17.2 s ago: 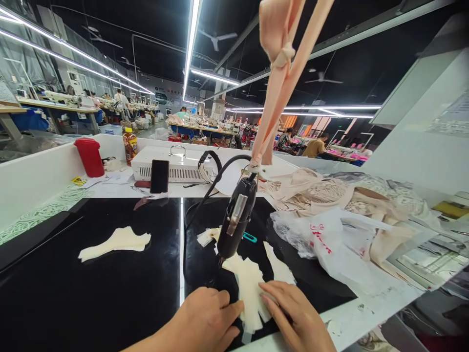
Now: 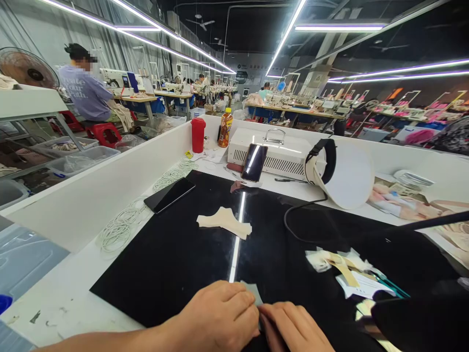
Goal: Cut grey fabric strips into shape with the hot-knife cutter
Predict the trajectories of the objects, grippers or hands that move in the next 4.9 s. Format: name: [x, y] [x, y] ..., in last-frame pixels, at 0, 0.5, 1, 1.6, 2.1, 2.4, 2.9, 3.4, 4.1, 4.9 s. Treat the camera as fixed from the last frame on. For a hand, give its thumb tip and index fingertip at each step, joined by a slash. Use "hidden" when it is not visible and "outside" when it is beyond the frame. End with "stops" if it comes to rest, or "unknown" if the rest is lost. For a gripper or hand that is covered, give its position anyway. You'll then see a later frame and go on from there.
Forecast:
black hot-knife cutter: [429, 323] [429, 323] [449, 292] [383, 268] [384, 269] [386, 268] [375, 268] [358, 258] outside outside
grey fabric piece: [253, 298] [265, 317] [268, 325] stops
left hand: [263, 322]/[256, 317] [262, 329]/[253, 320] [270, 347]/[253, 328] [273, 345]/[254, 326] [268, 342]/[254, 326] [269, 341]/[254, 325] [272, 345]/[254, 327] [271, 348]/[254, 327] outside/[265, 330] outside/[268, 332]

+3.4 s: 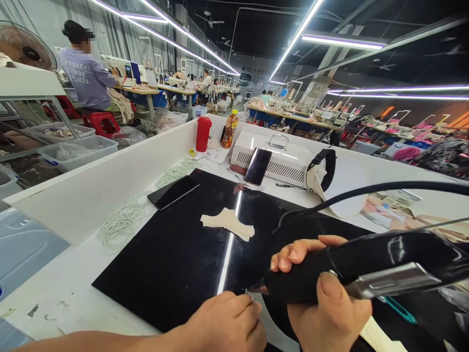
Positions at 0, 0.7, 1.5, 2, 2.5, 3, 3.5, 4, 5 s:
black hot-knife cutter: [370, 266] outside outside outside outside outside outside [426, 342] [337, 300]
grey fabric piece: [270, 326] [268, 324] [269, 324] [272, 327] [274, 331] [275, 332] [275, 332] [247, 317] [231, 323]
left hand: [272, 347]/[254, 326] outside/[266, 330] outside/[268, 332] outside/[289, 346] outside/[291, 347] outside/[293, 351] outside [216, 346]/[228, 317] [215, 329]/[221, 318]
right hand: [321, 261]/[321, 242] outside/[430, 298] outside/[435, 310] outside/[431, 310] outside/[430, 308] outside/[453, 325] outside/[462, 320] outside/[362, 294] [279, 311]/[293, 269]

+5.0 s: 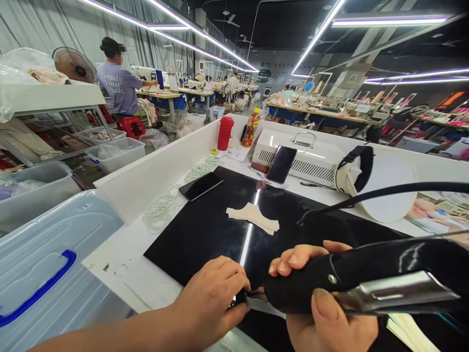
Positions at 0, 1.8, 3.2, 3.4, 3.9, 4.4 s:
black hot-knife cutter: [374, 280] [448, 297] [411, 286] [414, 293] [403, 290] [468, 299]
grey fabric piece: [259, 303] [280, 300] [272, 302] [270, 303] [264, 302] [277, 299]
left hand: [243, 306]/[249, 297] [276, 309]/[295, 291] [256, 330]/[291, 286] [255, 328]/[290, 285] [254, 330]/[293, 287] [250, 303]/[252, 294]
right hand: [314, 280]/[328, 249] [378, 270]/[402, 255] [345, 272]/[359, 251] [348, 281]/[358, 255] [340, 280]/[351, 253] [399, 278]/[414, 261]

